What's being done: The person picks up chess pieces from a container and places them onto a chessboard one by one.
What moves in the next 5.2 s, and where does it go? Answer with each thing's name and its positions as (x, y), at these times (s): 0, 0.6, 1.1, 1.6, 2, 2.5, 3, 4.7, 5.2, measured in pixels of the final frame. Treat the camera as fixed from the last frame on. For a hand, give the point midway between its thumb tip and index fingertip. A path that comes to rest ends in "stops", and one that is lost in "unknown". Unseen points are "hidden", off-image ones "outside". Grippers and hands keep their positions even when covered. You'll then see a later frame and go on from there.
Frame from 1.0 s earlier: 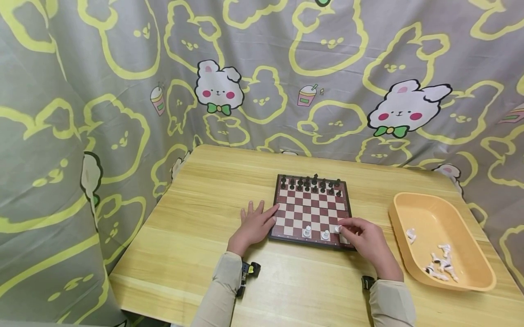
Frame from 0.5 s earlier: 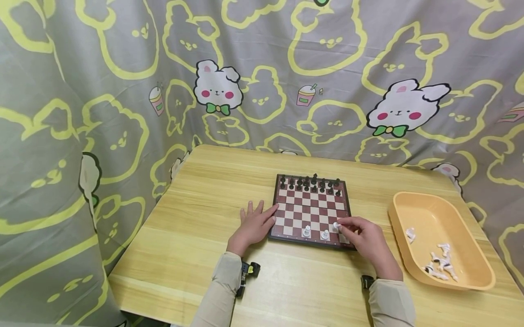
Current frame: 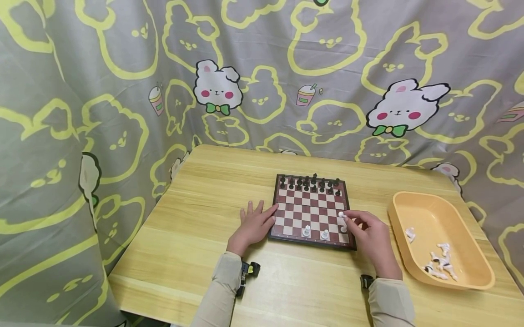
white chess pawn: (341, 217) (335, 225) (337, 226) (337, 226) (336, 226) stops
right hand: (347, 218) (339, 224) (340, 225) (340, 225) (340, 225) (338, 226) (338, 229) stops

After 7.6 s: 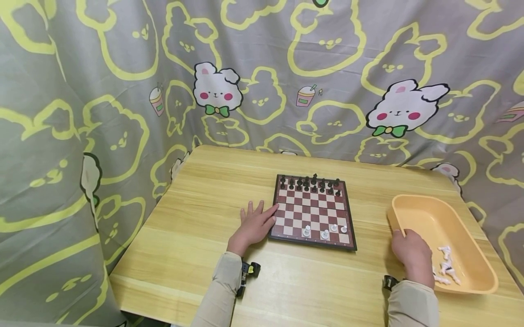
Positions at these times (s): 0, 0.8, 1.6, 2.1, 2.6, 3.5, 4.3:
white chess piece: hidden (406, 234) (411, 226) (387, 208) (368, 208) (363, 209) (358, 215)

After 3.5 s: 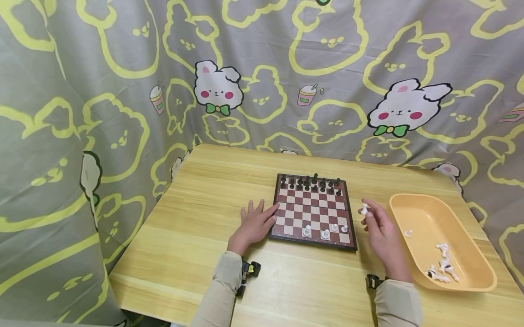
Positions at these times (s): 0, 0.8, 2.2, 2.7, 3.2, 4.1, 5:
white chess piece: (363, 209) (359, 215) (350, 234) (349, 236) (346, 236) stops
right hand: (368, 207) (361, 215) (353, 237) (353, 239) (349, 239) (348, 239) (409, 216)

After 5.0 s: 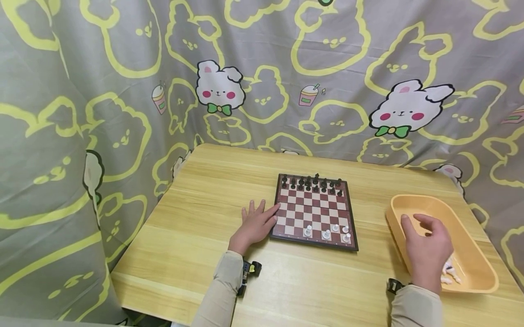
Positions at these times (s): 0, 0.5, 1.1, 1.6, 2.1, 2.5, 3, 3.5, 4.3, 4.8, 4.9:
white chess piece: (410, 235) (410, 235) hidden hidden hidden hidden (431, 234) (430, 227) (414, 224) (406, 222) (401, 219)
right hand: (411, 217) (409, 230) (405, 236) (415, 231) (420, 234) (428, 233) (429, 225) (424, 216) (420, 221) (406, 211) (403, 210)

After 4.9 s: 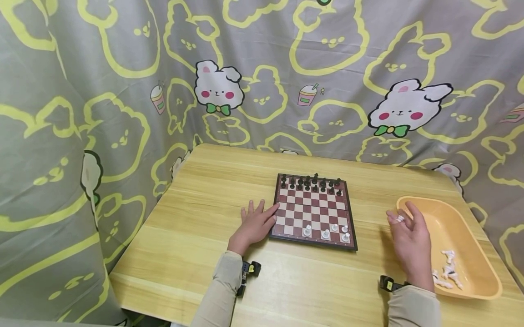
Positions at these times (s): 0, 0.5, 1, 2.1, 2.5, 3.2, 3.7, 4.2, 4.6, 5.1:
white chess piece: (400, 219) (366, 215) (356, 213) (340, 222) (338, 225) (338, 228) (337, 232) (335, 235) stops
right hand: (402, 210) (373, 210) (359, 216) (344, 222) (340, 224) (339, 228) (339, 232) (337, 235) stops

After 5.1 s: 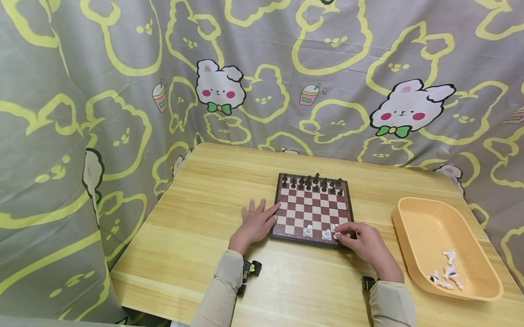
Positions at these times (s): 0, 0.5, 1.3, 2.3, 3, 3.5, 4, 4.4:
right hand: (339, 236) (338, 237) (338, 236) (338, 236) (337, 238) (338, 237) (387, 214) (414, 232)

